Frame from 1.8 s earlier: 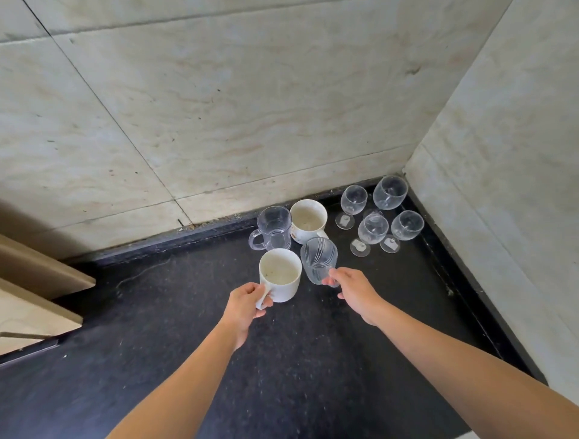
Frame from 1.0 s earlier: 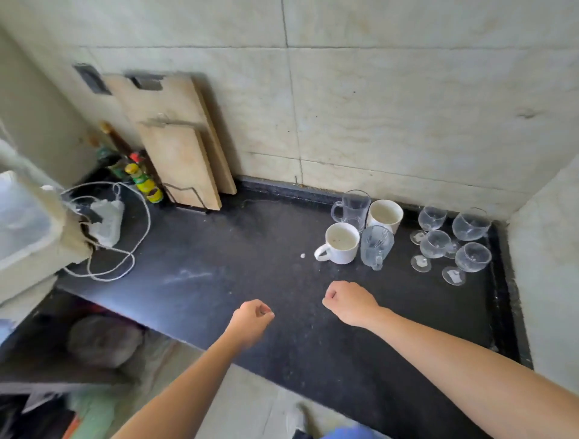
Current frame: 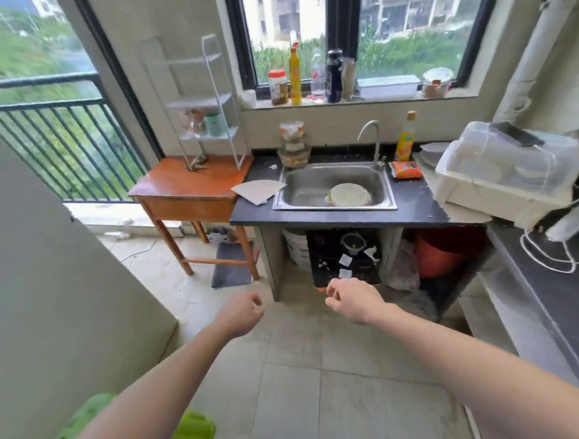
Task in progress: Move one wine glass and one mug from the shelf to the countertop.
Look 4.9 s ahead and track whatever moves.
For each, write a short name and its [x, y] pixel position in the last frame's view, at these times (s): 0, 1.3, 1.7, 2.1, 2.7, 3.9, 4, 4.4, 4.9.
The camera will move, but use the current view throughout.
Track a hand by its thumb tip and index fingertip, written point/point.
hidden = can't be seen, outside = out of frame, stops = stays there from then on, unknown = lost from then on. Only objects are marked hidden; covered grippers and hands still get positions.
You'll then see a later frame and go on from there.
small clear wine glass: hidden [188, 124] [188, 124] [188, 124] [189, 123] [221, 164] [235, 169] [309, 225] [461, 326]
mint green mug: [214, 124] [214, 124] [214, 124] [214, 124] [215, 128] [240, 184] [251, 191] [322, 268] [482, 426]
left hand: [263, 306]/[263, 306] [151, 158]/[153, 159] [159, 146]/[160, 148] [166, 140]/[167, 142] [193, 121]/[191, 119] [224, 155]/[228, 163] [237, 161]/[240, 169] [314, 219]/[315, 230] [484, 330]/[474, 341]
right hand: [326, 298]/[329, 294] [187, 153]/[191, 154] [193, 127]/[197, 126] [197, 125]/[196, 122] [213, 126]/[212, 131] [241, 179]/[232, 184] [251, 188]/[241, 193] [325, 271]/[308, 277] outside

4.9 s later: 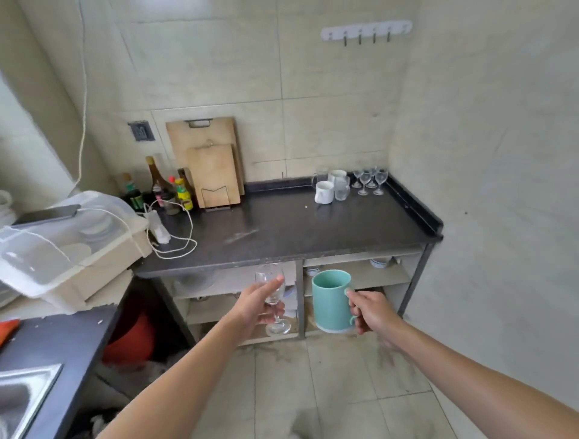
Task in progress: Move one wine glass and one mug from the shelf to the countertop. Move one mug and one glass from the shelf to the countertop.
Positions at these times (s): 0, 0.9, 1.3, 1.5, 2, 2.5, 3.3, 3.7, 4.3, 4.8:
small clear wine glass: [272, 296] [324, 196] [328, 194] [328, 198] [326, 200] stops
mint green mug: [332, 300] [362, 202] [357, 195] [352, 196] [349, 199] stops
left hand: [282, 279]/[283, 291] [335, 182]/[330, 194] [337, 184]/[333, 189] [336, 190]/[334, 192] [335, 192]/[327, 194] [331, 199]/[322, 199] [280, 280]/[270, 285] outside unknown
right hand: [347, 291]/[353, 306] [369, 198]/[371, 205] [362, 191]/[364, 197] [358, 193]/[359, 199] [357, 200]/[354, 203] [361, 202]/[363, 205] [296, 252]/[293, 255] [199, 400]/[190, 402] outside unknown

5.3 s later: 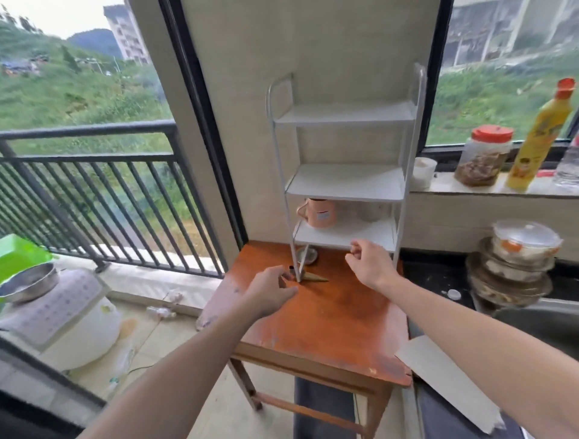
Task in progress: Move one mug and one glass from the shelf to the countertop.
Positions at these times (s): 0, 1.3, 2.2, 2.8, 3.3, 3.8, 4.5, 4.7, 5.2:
pink mug: [320, 212] [325, 217] [423, 345] hidden hidden hidden hidden hidden hidden
patterned clear glass mug: [369, 211] [360, 220] [513, 406] hidden hidden hidden hidden hidden hidden
left hand: [299, 285]/[292, 280] [312, 206]/[311, 215] [407, 335]/[402, 339] unknown
right hand: [348, 255]/[352, 246] [362, 210]/[357, 229] [548, 427]/outside unknown

